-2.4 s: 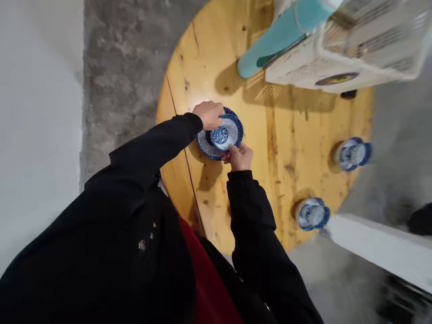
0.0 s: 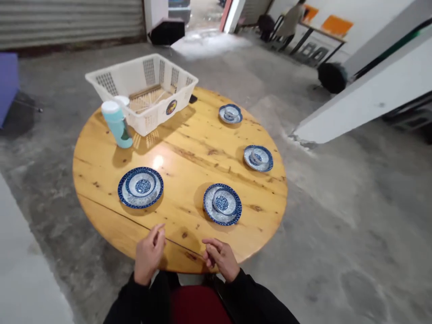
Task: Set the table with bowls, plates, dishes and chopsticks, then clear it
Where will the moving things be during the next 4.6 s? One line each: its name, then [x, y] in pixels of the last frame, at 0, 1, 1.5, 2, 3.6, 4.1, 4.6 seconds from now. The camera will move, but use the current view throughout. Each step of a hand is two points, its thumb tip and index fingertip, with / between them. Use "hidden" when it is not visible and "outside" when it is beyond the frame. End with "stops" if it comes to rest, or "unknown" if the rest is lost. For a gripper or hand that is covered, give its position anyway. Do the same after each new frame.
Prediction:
left hand: [163, 230]/[165, 225] [351, 257]/[346, 258] [373, 197]/[367, 199] [360, 140]/[353, 145] [277, 77]/[273, 79] [256, 70]/[253, 73] [225, 58]/[222, 61]
right hand: [205, 244]/[203, 243] [367, 260]/[344, 254] unknown

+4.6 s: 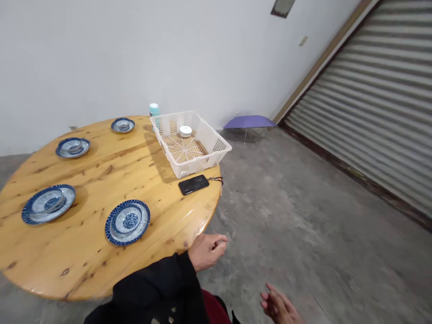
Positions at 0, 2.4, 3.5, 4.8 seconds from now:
stack of small white dishes: [185, 132] [179, 134] outside [112, 177]
right hand: [267, 290]/[265, 288] [184, 134]/[181, 134] [95, 317]/[84, 304] unknown

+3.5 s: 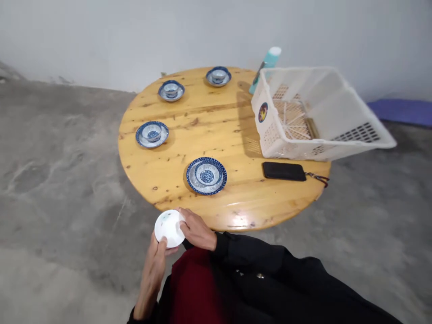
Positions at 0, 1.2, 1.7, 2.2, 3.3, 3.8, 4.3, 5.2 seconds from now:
stack of small white dishes: [170, 229] [200, 117] [200, 113] [199, 115] [200, 115] [203, 112] stops
small white dish: hidden hidden hidden hidden hidden [200, 110] [225, 104] [245, 169]
left hand: [168, 233]/[163, 225] [195, 120]/[197, 122] [193, 112]/[196, 113] [192, 114]/[196, 114] [194, 108]/[193, 110] [192, 106]/[196, 104] [213, 99]/[219, 94] [189, 166]/[192, 169]

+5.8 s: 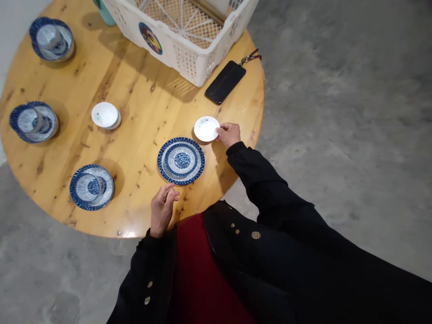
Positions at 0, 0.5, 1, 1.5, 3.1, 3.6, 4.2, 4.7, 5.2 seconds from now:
small white dish: hidden hidden hidden hidden hidden [112, 124] [98, 119] [134, 191] [132, 195]
left hand: [173, 190]/[175, 186] [173, 192]/[175, 189] [173, 194]/[175, 191] [173, 197]/[174, 194] [112, 199]/[120, 195] [90, 205]/[99, 201] [90, 211]/[101, 206] [122, 205]/[130, 208] [127, 204]/[132, 210]
right hand: [216, 130]/[215, 129] [218, 129]/[216, 129] [217, 130]/[215, 129] [224, 125]/[224, 130] [123, 121]/[127, 124] [117, 125]/[121, 130] [106, 119]/[109, 126] [141, 189]/[146, 195] [140, 193]/[145, 198]

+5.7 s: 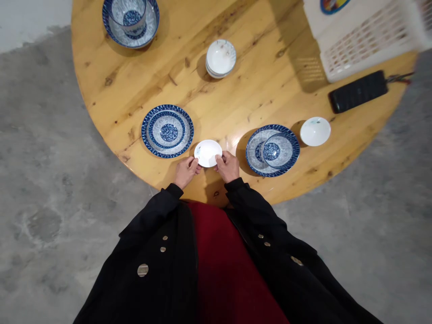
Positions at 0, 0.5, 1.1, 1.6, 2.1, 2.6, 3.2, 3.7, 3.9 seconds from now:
left hand: [198, 159]/[198, 167] [180, 172]/[180, 177] [166, 172]/[166, 178] [161, 202]/[162, 204] [162, 232]/[163, 230] [117, 216]/[123, 210] [53, 183]/[67, 181] [67, 131]/[78, 136] [77, 112]/[87, 119]
right hand: [216, 156]/[217, 160] [219, 161]/[219, 164] [206, 186]/[204, 187] [209, 211]/[207, 208] [200, 236]/[199, 228] [171, 222]/[170, 218] [101, 189]/[101, 186] [90, 138]/[94, 139] [156, 101]/[156, 103]

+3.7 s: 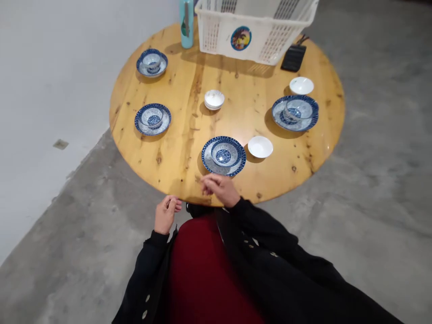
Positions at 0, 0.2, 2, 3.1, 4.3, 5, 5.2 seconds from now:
small white dish: hidden hidden [191, 128] [180, 139] stops
left hand: [178, 197]/[179, 199] [177, 178]/[178, 183] [169, 136]/[171, 143] [172, 137]/[168, 144] [166, 137]/[165, 146] [144, 146]/[144, 152] [131, 149]/[132, 155]
right hand: [206, 182]/[202, 185] [226, 130]/[222, 133] [194, 124]/[195, 125] [185, 140]/[189, 140] [182, 145]/[183, 148] [168, 167]/[168, 168] [166, 167]/[164, 167]

